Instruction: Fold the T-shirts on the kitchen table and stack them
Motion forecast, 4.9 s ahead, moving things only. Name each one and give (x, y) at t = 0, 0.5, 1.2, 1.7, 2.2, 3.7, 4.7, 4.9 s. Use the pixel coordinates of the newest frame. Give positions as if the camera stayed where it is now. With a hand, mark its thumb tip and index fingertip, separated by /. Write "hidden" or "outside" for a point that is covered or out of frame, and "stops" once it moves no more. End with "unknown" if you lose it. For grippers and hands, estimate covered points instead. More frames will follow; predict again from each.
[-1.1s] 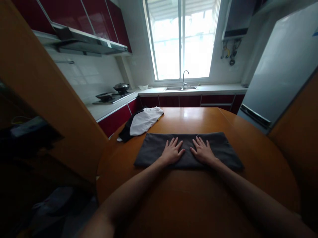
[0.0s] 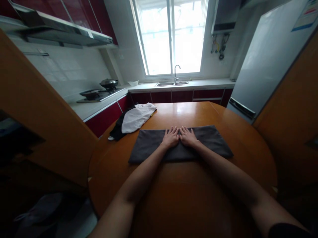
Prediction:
right hand: (180, 135)/(180, 128) (188, 132)/(190, 126) (203, 130)/(207, 126) (203, 129)/(207, 126) (201, 128)/(205, 123) (214, 133)/(216, 134) (209, 115)/(207, 114) (207, 114)/(205, 115)

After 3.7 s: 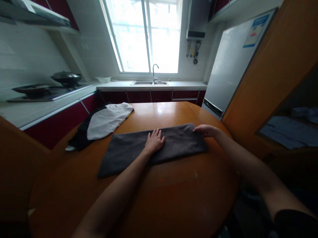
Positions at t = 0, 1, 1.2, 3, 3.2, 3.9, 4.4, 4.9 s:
dark gray T-shirt: (157, 146) (157, 142) (158, 142) hidden (171, 144) (170, 144) (153, 153) (150, 149)
left hand: (165, 137)/(162, 131) (159, 136)/(158, 129) (159, 136)/(158, 129) (173, 137)/(172, 130) (173, 137)/(173, 130) (174, 148)/(172, 139) (146, 117)/(151, 118) (139, 137)/(139, 124)
right hand: (193, 132)/(194, 132) (187, 115)/(185, 114) (185, 114)/(183, 115) unknown

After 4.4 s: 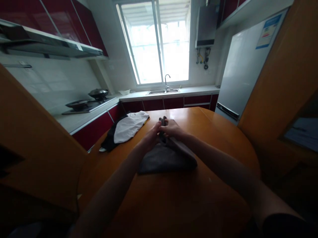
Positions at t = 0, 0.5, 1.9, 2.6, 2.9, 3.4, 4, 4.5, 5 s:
dark gray T-shirt: (168, 154) (165, 151) (161, 153) stops
left hand: (161, 123)/(165, 123) (155, 140)/(155, 129) (146, 144)/(147, 137) (155, 147)/(155, 139) (161, 144)/(162, 138) (160, 145)/(162, 139) (161, 145)/(162, 138) (159, 143)/(161, 137) (148, 138)/(149, 134)
right hand: (159, 128)/(160, 124) (178, 133)/(176, 129) (173, 145)/(174, 138) (168, 141)/(171, 134) (164, 140)/(165, 133) (165, 140)/(167, 133) (169, 151)/(169, 142) (171, 154)/(170, 146) (177, 146)/(176, 140)

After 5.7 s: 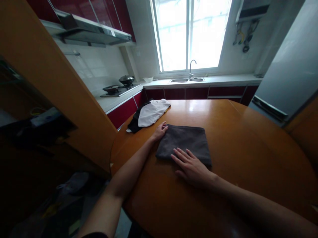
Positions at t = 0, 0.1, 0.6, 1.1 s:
left hand: (168, 127)/(167, 122) (166, 126)/(166, 122) (167, 135)/(163, 138) (167, 137)/(164, 136)
right hand: (178, 171)/(172, 156) (177, 172)/(172, 158) (206, 140)/(208, 144) (203, 140)/(205, 142)

